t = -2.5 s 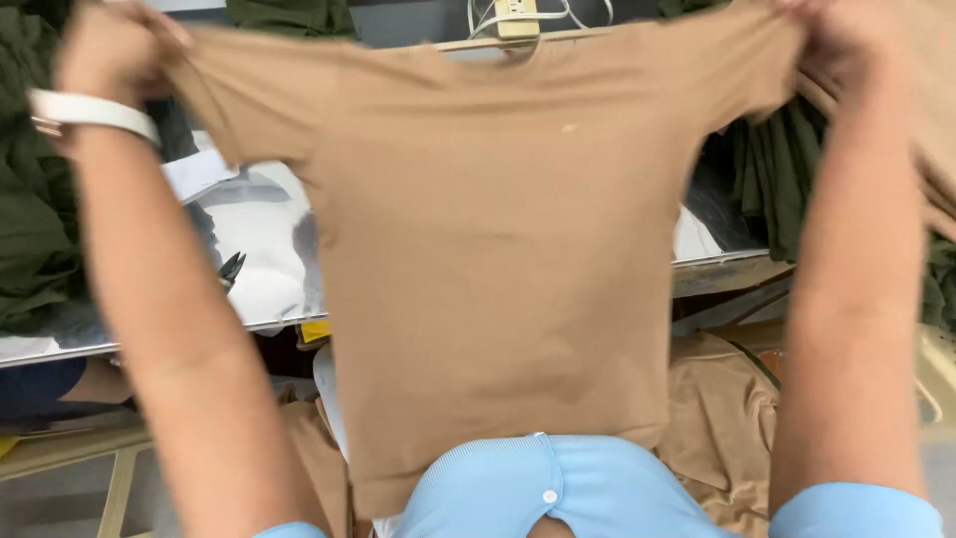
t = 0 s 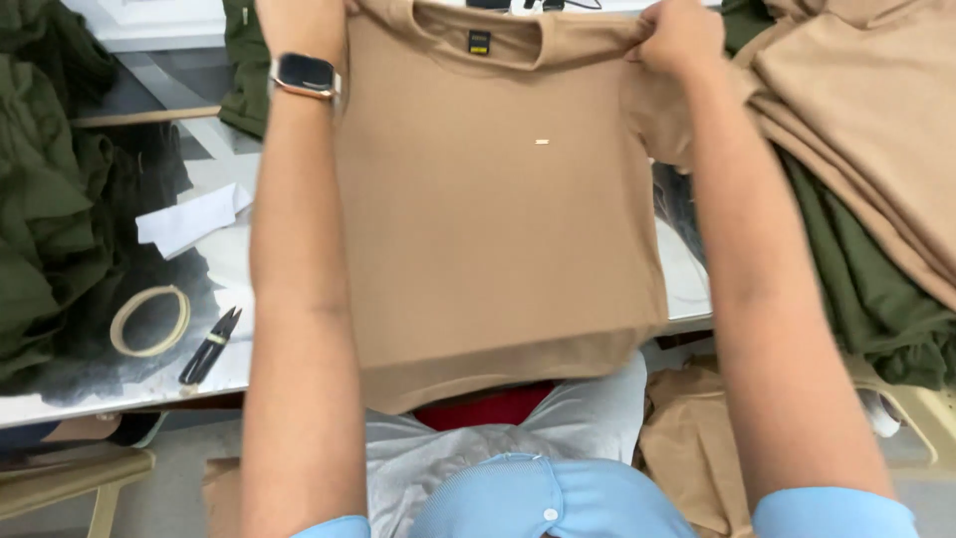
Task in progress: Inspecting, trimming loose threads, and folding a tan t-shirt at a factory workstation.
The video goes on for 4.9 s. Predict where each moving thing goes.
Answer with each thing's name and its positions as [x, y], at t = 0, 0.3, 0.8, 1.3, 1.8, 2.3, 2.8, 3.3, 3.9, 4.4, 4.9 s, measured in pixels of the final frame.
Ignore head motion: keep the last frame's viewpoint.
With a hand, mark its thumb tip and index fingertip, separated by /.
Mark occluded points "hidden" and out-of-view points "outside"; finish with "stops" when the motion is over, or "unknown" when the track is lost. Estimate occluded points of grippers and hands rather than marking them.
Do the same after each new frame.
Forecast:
tan t-shirt: [500, 202] [498, 238] [480, 232] stops
left hand: [323, 2]/outside [482, 138]/[487, 134] [505, 171]/[509, 169] [510, 182]/[512, 171] [519, 175]/[513, 169] stops
right hand: [630, 56]/[654, 44] [529, 132]/[532, 130] [532, 168]/[529, 162] [527, 163]/[525, 161] [528, 168]/[526, 162] [527, 164]/[526, 162] [532, 165]/[528, 159] [522, 168]/[522, 164] stops

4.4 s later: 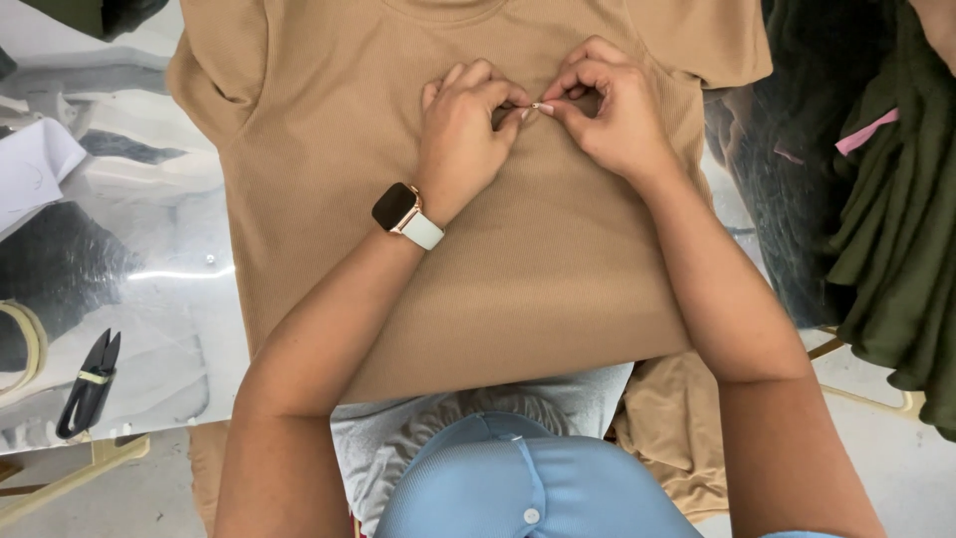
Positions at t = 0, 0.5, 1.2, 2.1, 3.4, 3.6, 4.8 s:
white cloth scrap: [33, 172] [33, 172] [33, 172] [33, 172] [44, 104] [265, 44] [497, 148]
left hand: [526, 110]/[528, 110] [525, 113]/[528, 114] [455, 102]/[415, 33] [479, 131]/[454, 47] outside/[10, 163] [193, 124]/[209, 94] [501, 131]/[496, 129]
right hand: [539, 103]/[546, 100] [539, 101]/[548, 101] [577, 91]/[563, 89] [572, 69]/[579, 66] [518, 175]/[510, 90] [518, 175]/[524, 57] [511, 143]/[520, 98]

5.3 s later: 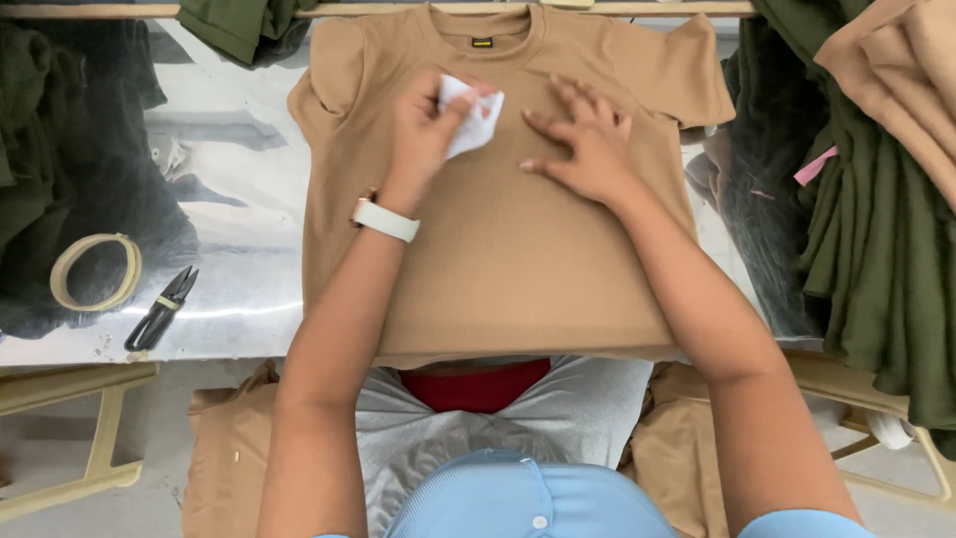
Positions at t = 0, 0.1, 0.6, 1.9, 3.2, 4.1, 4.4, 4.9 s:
white cloth scrap: [471, 117] [496, 148] [512, 154] [510, 172] [467, 134] [517, 152] stops
left hand: [480, 97]/[466, 108] [516, 139]/[509, 141] [520, 149]/[528, 153] [516, 154]/[533, 154] [479, 96]/[487, 89] [510, 159]/[512, 161] [512, 165]/[513, 162] [513, 164]/[511, 155]
right hand: [528, 156]/[527, 109] [522, 172]/[523, 111] [520, 175]/[522, 113] [518, 182]/[521, 112] [541, 132]/[539, 111] [514, 180]/[518, 111] stops

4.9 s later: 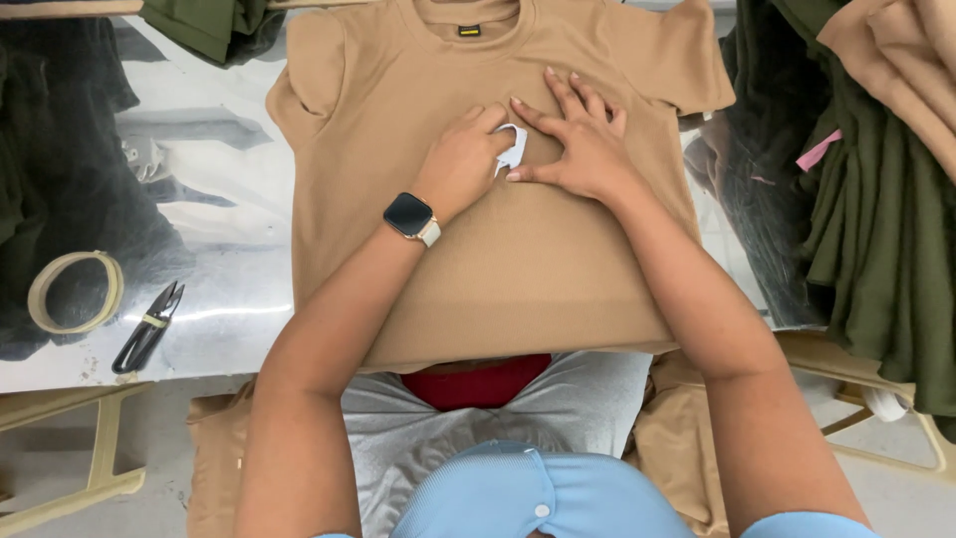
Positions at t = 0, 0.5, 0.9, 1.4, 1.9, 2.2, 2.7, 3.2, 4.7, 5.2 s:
tan t-shirt: [484, 199] [484, 199] [484, 199] [484, 199] [484, 199] [512, 263] outside outside stops
tan t-shirt: [672, 441] [672, 441] [672, 441] [672, 441] [672, 441] [672, 441] [672, 441] [672, 441] [552, 418] [525, 351]
white cloth scrap: [511, 148] [506, 166] [507, 156] [491, 160] [142, 135] stops
left hand: [507, 159]/[504, 149] [510, 168]/[503, 170] [486, 154]/[487, 158] [492, 157]/[484, 162] [250, 228]/[241, 252] [281, 281]/[220, 265] [723, 29]/outside [822, 145]/[869, 115] [569, 477]/[601, 441] unknown
right hand: [507, 177]/[511, 104] [510, 186]/[513, 102] [513, 187]/[513, 106] [530, 162]/[541, 78] [697, 153]/[721, 165] [804, 234]/[821, 231] unknown

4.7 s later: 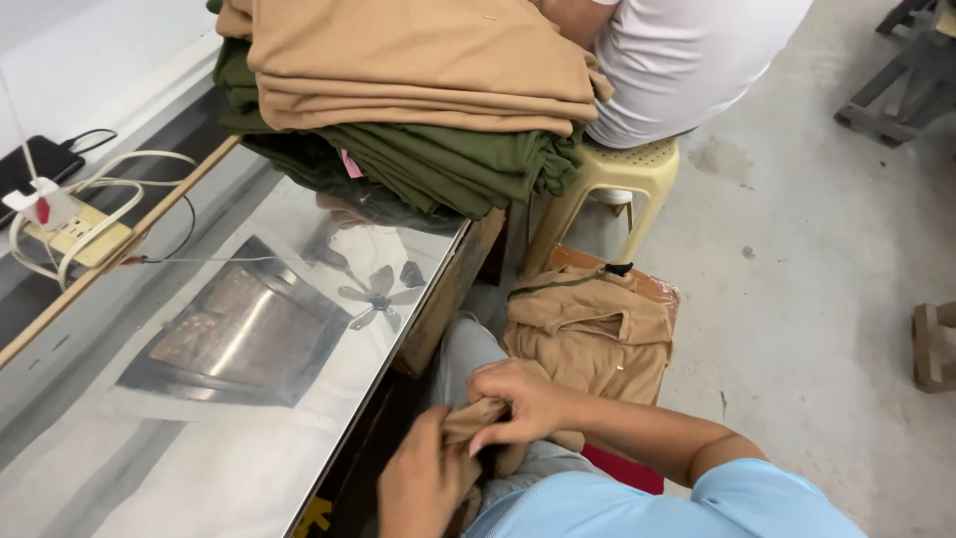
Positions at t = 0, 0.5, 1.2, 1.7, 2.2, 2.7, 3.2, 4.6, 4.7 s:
tan t-shirt: [478, 441] [391, 434] [162, 335] [238, 417] [230, 418] [220, 427] [218, 429] [246, 408] [241, 409]
black thread snips: outside outside outside outside outside outside outside [49, 494] [47, 471]
right hand: [470, 439]/[479, 411] [510, 308]/[471, 300] [400, 189]/[380, 184] [144, 391]/[135, 363] [81, 402]/[99, 369] [148, 427]/[99, 363] [149, 434]/[91, 386] [176, 421]/[105, 371] [171, 425]/[96, 372]

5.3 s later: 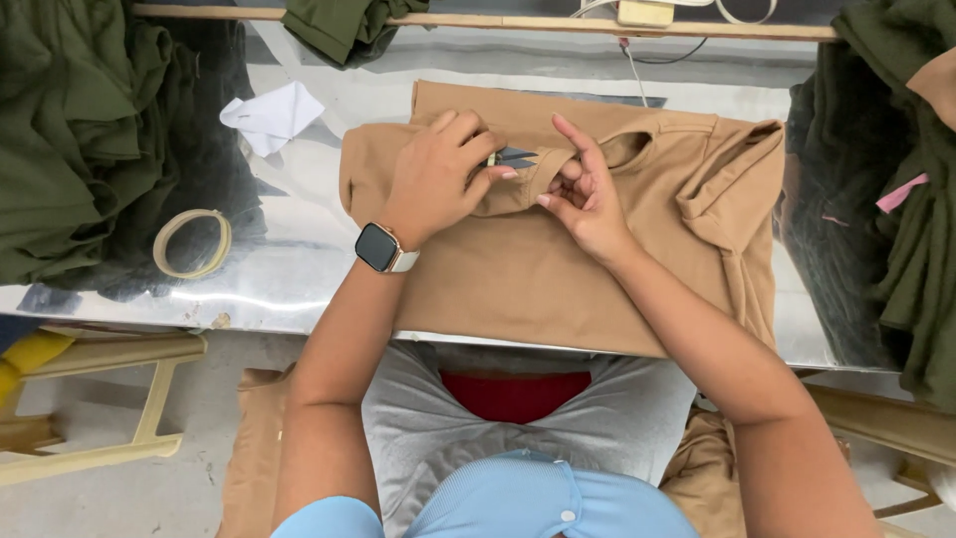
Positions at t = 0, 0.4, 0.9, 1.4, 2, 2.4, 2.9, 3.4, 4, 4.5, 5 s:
tan t-shirt: [565, 239] [563, 238] [562, 237] [547, 229] [549, 243] [550, 241] [552, 253] stops
black thread snips: [503, 157] [501, 159] [468, 120] [417, 95] [493, 67] [561, 111] [564, 123] [553, 124] stops
left hand: [513, 170]/[498, 153] [510, 167]/[495, 157] [468, 129]/[460, 137] [421, 105]/[412, 115] [500, 88]/[489, 90] [570, 169]/[553, 125] [567, 172]/[546, 127] [564, 177]/[533, 129] stops
right hand: [536, 199]/[562, 117] [538, 200]/[562, 120] [544, 190]/[576, 110] [653, 122]/[652, 104] [617, 150]/[606, 143] [585, 161]/[584, 153] [579, 160]/[584, 161] [590, 154]/[578, 149] [592, 158]/[585, 155] [589, 159]/[584, 156] [581, 159]/[584, 161]

